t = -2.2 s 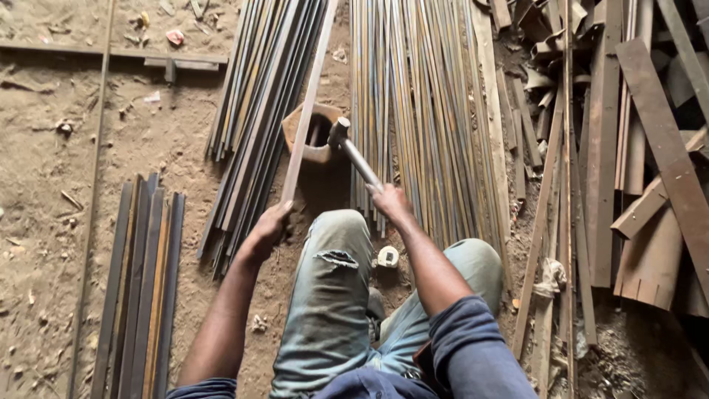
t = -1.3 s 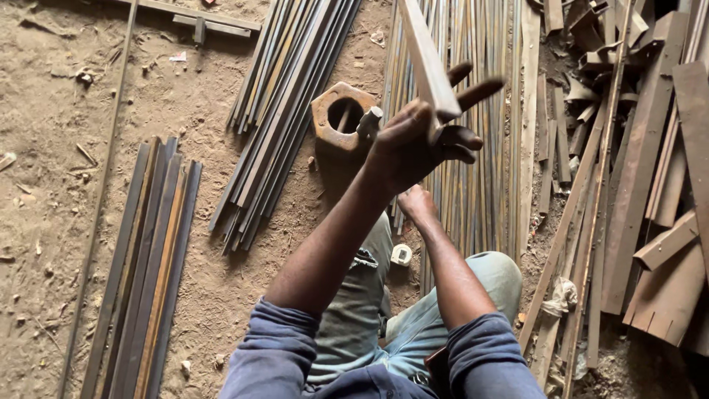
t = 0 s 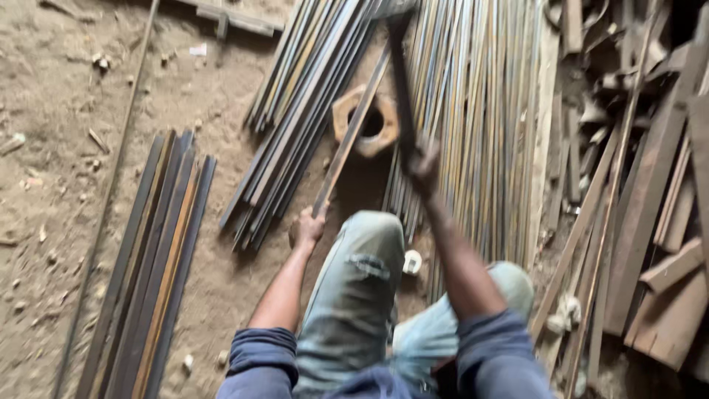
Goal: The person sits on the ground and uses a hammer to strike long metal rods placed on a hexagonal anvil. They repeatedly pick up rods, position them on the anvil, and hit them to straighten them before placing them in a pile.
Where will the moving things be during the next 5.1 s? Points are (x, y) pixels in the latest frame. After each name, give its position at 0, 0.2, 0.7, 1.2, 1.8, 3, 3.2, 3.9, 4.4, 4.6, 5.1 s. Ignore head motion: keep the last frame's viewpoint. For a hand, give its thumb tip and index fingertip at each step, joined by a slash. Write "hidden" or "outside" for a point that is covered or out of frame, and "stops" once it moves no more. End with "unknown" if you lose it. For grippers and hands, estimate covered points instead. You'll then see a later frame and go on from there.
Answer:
metal-handled hammer: (402, 78) (491, 26) (418, 132) (390, 170) (408, 177) (706, 159) (685, 135) (630, 6) (559, 29) outside (407, 150)
long angle-iron rod: (363, 109) (366, 105) (371, 118) (401, 95) (460, 92) (381, 111) (379, 115) (332, 167) (315, 190) (298, 208) (317, 192)
left hand: (326, 203)/(319, 215) (313, 230)/(300, 235) (311, 252)/(300, 253) (375, 235)/(396, 225) (472, 172)/(506, 166) (355, 174)/(341, 183) (350, 183)/(342, 195) (304, 222)/(292, 215) (284, 254)/(271, 246) (259, 281)/(248, 279) (283, 268)/(268, 264)
right hand: (401, 142)/(396, 147) (481, 38)/(467, 35) (412, 178)/(411, 187) (393, 200)/(397, 211) (461, 180)/(489, 181) outside (575, 146)/(584, 112) (574, 53)/(544, 15) (527, 81)/(500, 83) (565, 51)/(522, 43) (417, 191)/(416, 200)

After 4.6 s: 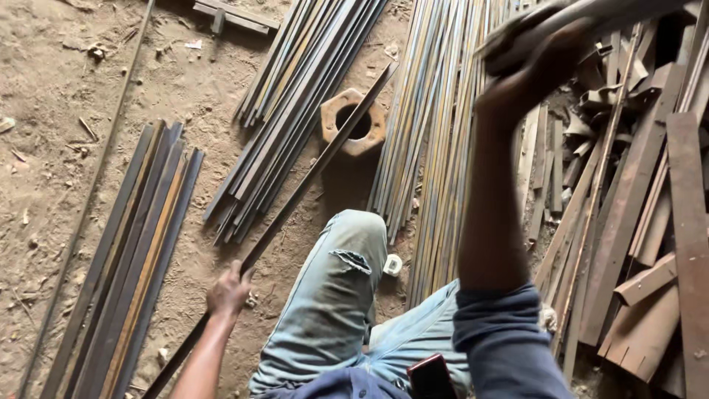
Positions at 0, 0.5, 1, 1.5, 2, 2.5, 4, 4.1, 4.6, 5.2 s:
metal-handled hammer: (615, 11) (404, 152) (403, 171) (415, 176) (457, 198) (459, 198) (475, 260) (474, 255) (473, 250) (468, 256)
long angle-iron rod: (294, 199) (313, 185) (385, 82) (379, 91) (381, 67) hidden (385, 121) (379, 117) (445, 91) (478, 76)
left hand: (249, 266)/(239, 264) (274, 255)/(260, 251) (332, 203)/(325, 172) (311, 230)/(304, 191) (326, 177)/(306, 150) (374, 178)/(357, 176) (323, 230)/(319, 201) (317, 229)/(313, 201) (434, 163)/(456, 151) (500, 159)/(509, 110)
right hand: (547, 61)/(511, 51) (410, 192)/(409, 201) (410, 210)/(421, 214) (424, 201)/(425, 221) (448, 227)/(449, 240) (404, 239)/(403, 244) (484, 260)/(468, 255) (484, 257)/(468, 251) (479, 254)/(462, 250) (465, 260)/(457, 258)

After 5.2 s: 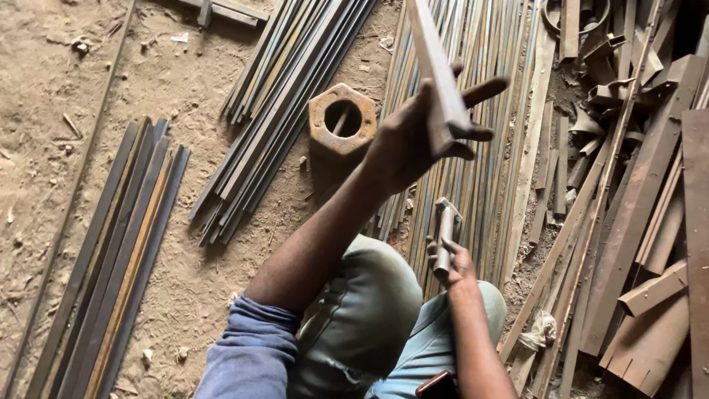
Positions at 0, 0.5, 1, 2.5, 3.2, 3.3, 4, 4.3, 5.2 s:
metal-handled hammer: (445, 235) (465, 160) (404, 119) (374, 160) (384, 158) (396, 143) (580, 46) (428, 77) (371, 169)
long angle-iron rod: (421, 22) (347, 94) (355, 92) (396, 65) (340, 116) (333, 115) (359, 113) (334, 137) (319, 149)
left hand: (445, 110)/(458, 62) (311, 201)/(300, 194) (300, 189)/(294, 208) (406, 176)/(445, 168) (324, 208)/(331, 214) (300, 231)/(287, 226) (316, 171)/(302, 166) (301, 188)/(290, 186) (280, 217)/(271, 220)
right hand: (443, 238)/(435, 237) (447, 210)/(437, 205) (391, 151)/(389, 155) (385, 186)/(388, 194) (396, 180)/(391, 200) (413, 173)/(402, 189) (495, 86)/(481, 86) (425, 128)/(415, 139) (389, 201)/(394, 204)

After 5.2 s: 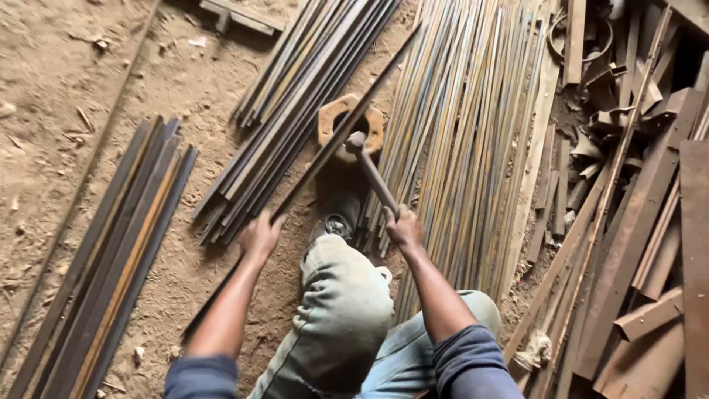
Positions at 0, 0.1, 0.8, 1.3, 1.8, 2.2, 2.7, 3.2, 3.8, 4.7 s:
metal-handled hammer: (374, 177) (377, 178) (404, 193) (401, 186) (399, 198) (398, 200) (388, 205) (386, 204) (384, 220) (403, 185)
long angle-iron rod: (325, 155) (347, 120) (376, 116) (372, 140) (364, 132) (363, 114) (366, 109) (361, 104) (442, 50) (367, 98)
left hand: (282, 219)/(272, 222) (301, 204)/(290, 180) (281, 233)/(290, 207) (280, 244)/(289, 220) (270, 238)/(278, 213) (289, 238)/(278, 226) (284, 234)/(271, 222) (295, 215)/(279, 210) (432, 129)/(466, 140) (318, 202)/(311, 197)
right hand: (390, 210)/(396, 213) (389, 210)/(397, 214) (394, 227)/(398, 237) (387, 225)/(396, 234) (394, 236)/(401, 243) (394, 235)/(401, 241) (377, 226)/(380, 233) (377, 229)/(381, 236) (374, 236)/(376, 241) (388, 232)/(391, 234)

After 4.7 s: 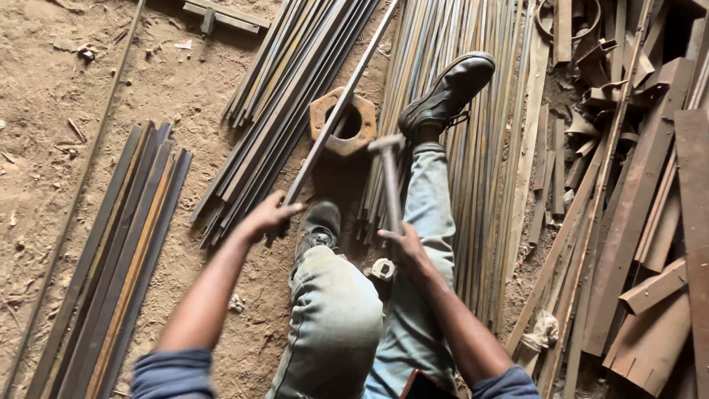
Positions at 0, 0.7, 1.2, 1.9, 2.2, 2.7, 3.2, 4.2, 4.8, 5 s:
metal-handled hammer: (391, 183) (373, 125) (373, 118) (381, 139) (369, 174) (365, 185) (371, 198) (367, 139) (360, 164) (359, 164)
long angle-iron rod: (346, 98) (348, 87) (338, 95) (342, 95) (356, 73) (410, 4) (381, 50) (362, 92) (353, 79) (357, 76)
left hand: (306, 208)/(298, 203) (312, 173)/(311, 193) (311, 176)/(306, 192) (315, 181)/(306, 187) (323, 173)/(328, 180) (417, 73)/(462, 65) (371, 104)/(394, 121) (314, 184)/(295, 168) (305, 188)/(295, 184) (309, 192)/(297, 182)
right hand: (379, 231)/(383, 233) (371, 170)/(375, 165) (391, 190)/(386, 196) (372, 199)/(384, 200) (367, 215)/(376, 219) (364, 221)/(379, 218) (360, 219)/(368, 215) (380, 182)/(388, 189) (369, 197)/(379, 208) (368, 194)/(366, 215)

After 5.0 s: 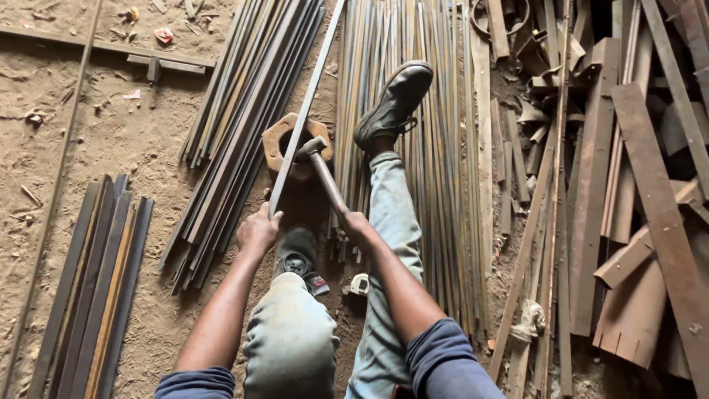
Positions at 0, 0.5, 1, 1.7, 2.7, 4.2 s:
metal-handled hammer: (327, 180) (348, 178) (354, 181) (358, 189) (342, 181) (332, 167)
long angle-iron rod: (309, 98) (312, 103) (313, 101) (343, 39) (291, 110) (289, 157)
left hand: (280, 214)/(268, 207) (280, 219)/(266, 201) (281, 204)/(285, 217) (349, 80)/(397, 69) (282, 181)/(290, 189) (257, 302)/(253, 283)
right hand: (340, 206)/(343, 227) (374, 206)/(378, 192) (379, 211)/(386, 199) (381, 215)/(387, 200) (366, 216)/(374, 206) (336, 211)/(352, 210)

